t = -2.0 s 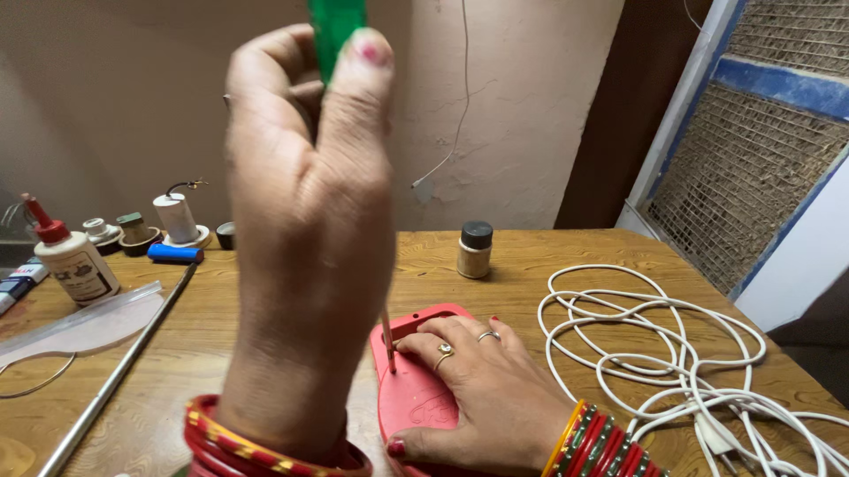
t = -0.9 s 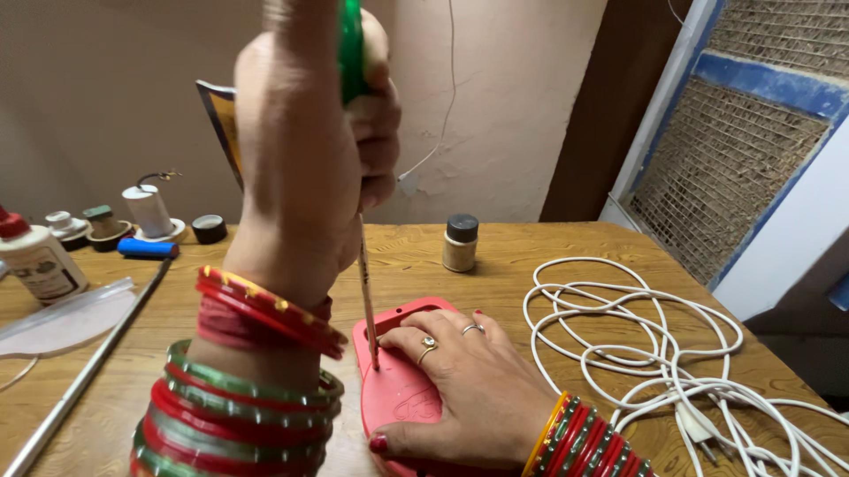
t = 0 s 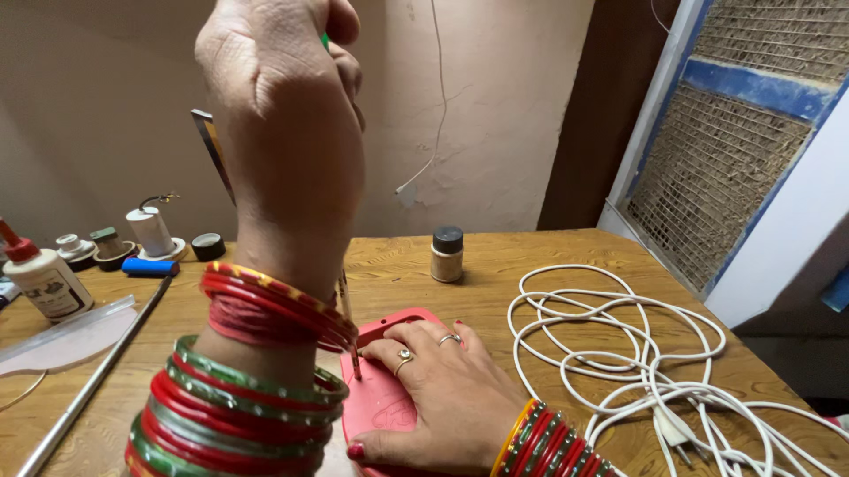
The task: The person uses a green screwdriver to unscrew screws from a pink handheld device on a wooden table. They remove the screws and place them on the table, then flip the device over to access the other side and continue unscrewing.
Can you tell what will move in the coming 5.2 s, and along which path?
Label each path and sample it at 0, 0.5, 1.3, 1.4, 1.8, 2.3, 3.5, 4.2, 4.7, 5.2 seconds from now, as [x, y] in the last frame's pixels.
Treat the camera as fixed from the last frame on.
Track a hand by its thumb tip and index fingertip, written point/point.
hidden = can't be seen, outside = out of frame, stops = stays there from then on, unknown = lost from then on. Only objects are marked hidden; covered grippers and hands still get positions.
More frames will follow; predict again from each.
green-handled screwdriver: [334, 186] [326, 213] [324, 210] [323, 215] [316, 200] [324, 206] [331, 211] [347, 192] [331, 200] [315, 179]
left hand: outside/[342, 20] outside/[318, 58] outside/[297, 66] outside/[285, 49] outside/[317, 22] outside/[297, 40] outside/[304, 34] outside/[362, 34] outside/[343, 59] [277, 62]/[325, 95]

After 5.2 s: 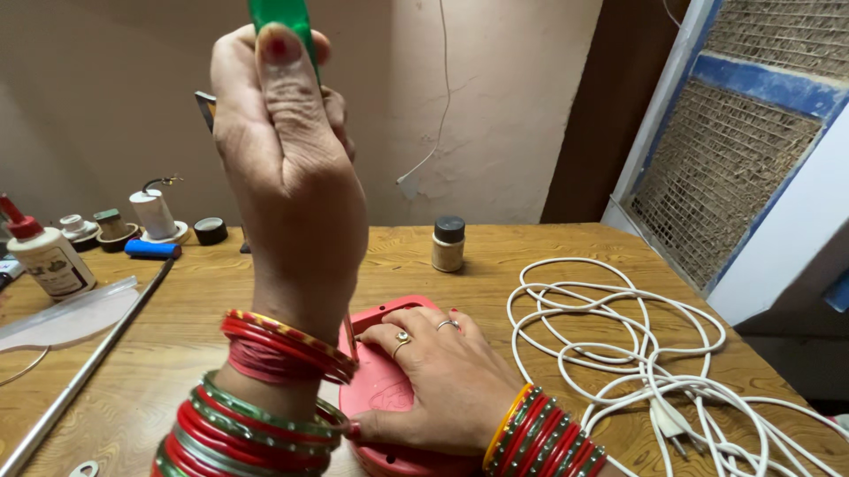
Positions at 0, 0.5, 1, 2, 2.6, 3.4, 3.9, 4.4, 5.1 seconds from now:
green-handled screwdriver: [313, 166] [317, 172] [319, 132] [332, 171] [335, 185] [316, 148] [321, 195] [316, 201] [321, 186]
left hand: [274, 43]/[325, 79] outside/[325, 114] [317, 127]/[327, 109] [336, 186]/[354, 174] [304, 178]/[345, 230] [318, 136]/[342, 129] [265, 107]/[354, 160] [264, 69]/[322, 189] [320, 107]/[319, 97]

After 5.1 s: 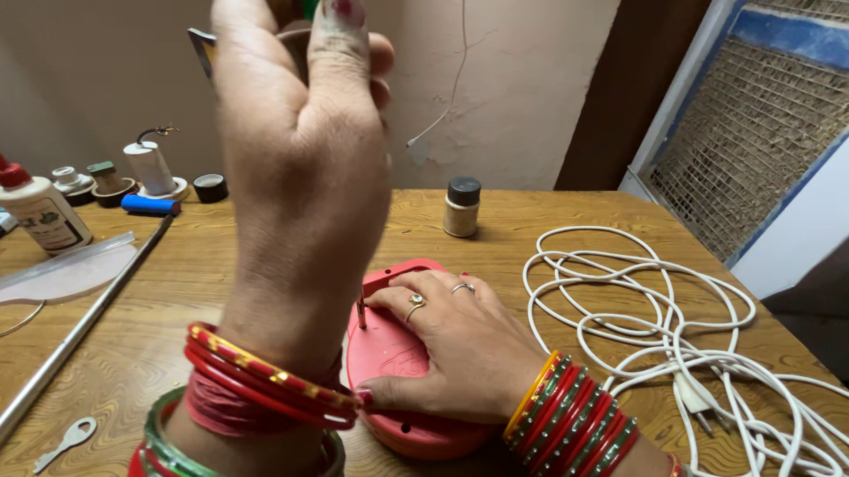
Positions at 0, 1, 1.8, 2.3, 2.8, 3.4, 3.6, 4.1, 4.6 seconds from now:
green-handled screwdriver: [337, 126] [333, 148] [321, 162] [342, 150] [339, 177] [322, 194] [318, 197] [330, 187] [327, 163]
left hand: [338, 21]/[336, 14] [391, 15]/[362, 110] [355, 23]/[306, 123] [416, 8]/[401, 81] [322, 19]/[356, 109] outside/[284, 94] outside/[276, 92] outside/[322, 89] [335, 30]/[356, 101]

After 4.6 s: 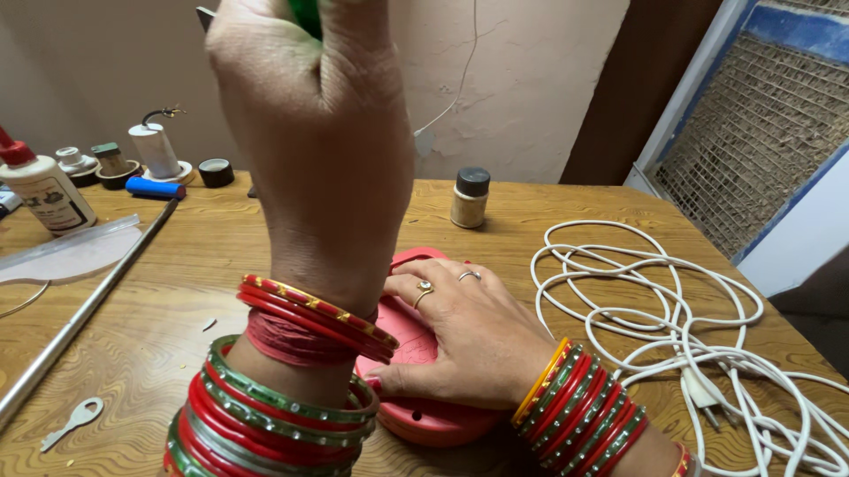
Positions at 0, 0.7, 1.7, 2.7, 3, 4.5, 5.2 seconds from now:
green-handled screwdriver: [338, 139] [369, 130] [374, 139] [361, 137] [365, 135] [371, 136] [351, 142]
left hand: outside/[369, 77] outside/[411, 2] outside outside/[377, 9] [334, 5]/[370, 5] [369, 29]/[393, 5] [425, 40]/[351, 58]

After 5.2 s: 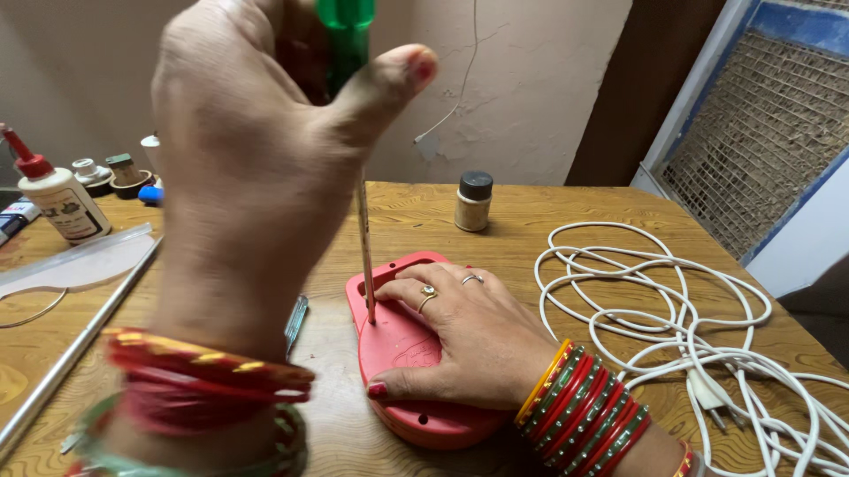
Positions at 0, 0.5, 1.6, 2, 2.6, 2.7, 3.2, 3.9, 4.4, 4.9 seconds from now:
green-handled screwdriver: [358, 152] [362, 144] [379, 145] [358, 159] [372, 154] [368, 159] [363, 158] [365, 171] [361, 162] [362, 160]
left hand: [427, 57]/[358, 73] [358, 46]/[382, 53] [411, 66]/[401, 51] [422, 68]/[375, 69] [394, 79]/[381, 81] [406, 87]/[375, 66] [362, 62]/[387, 75] [427, 62]/[423, 55] [402, 77]/[368, 74] [394, 51]/[410, 69]

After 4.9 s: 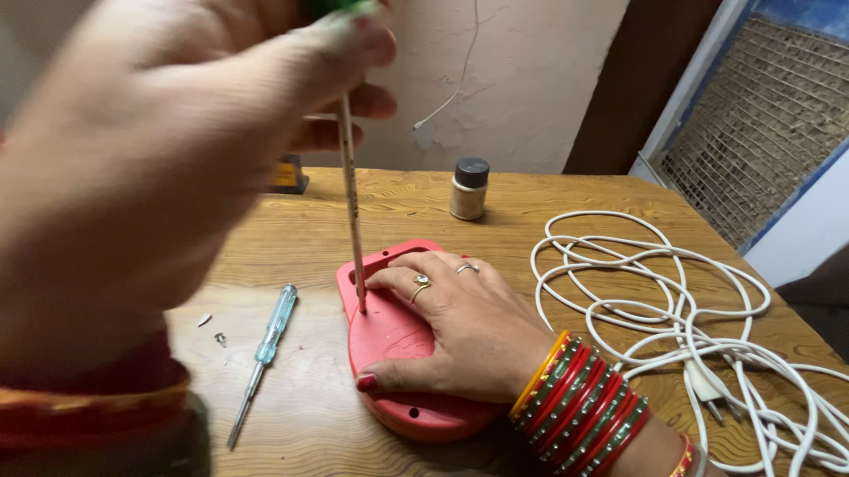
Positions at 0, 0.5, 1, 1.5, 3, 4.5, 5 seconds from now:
left hand: [380, 22]/[398, 43] [416, 50]/[341, 55] [373, 15]/[390, 7] [416, 27]/[390, 57] [392, 48]/[371, 62] outside/[366, 32] [389, 45]/[338, 90]

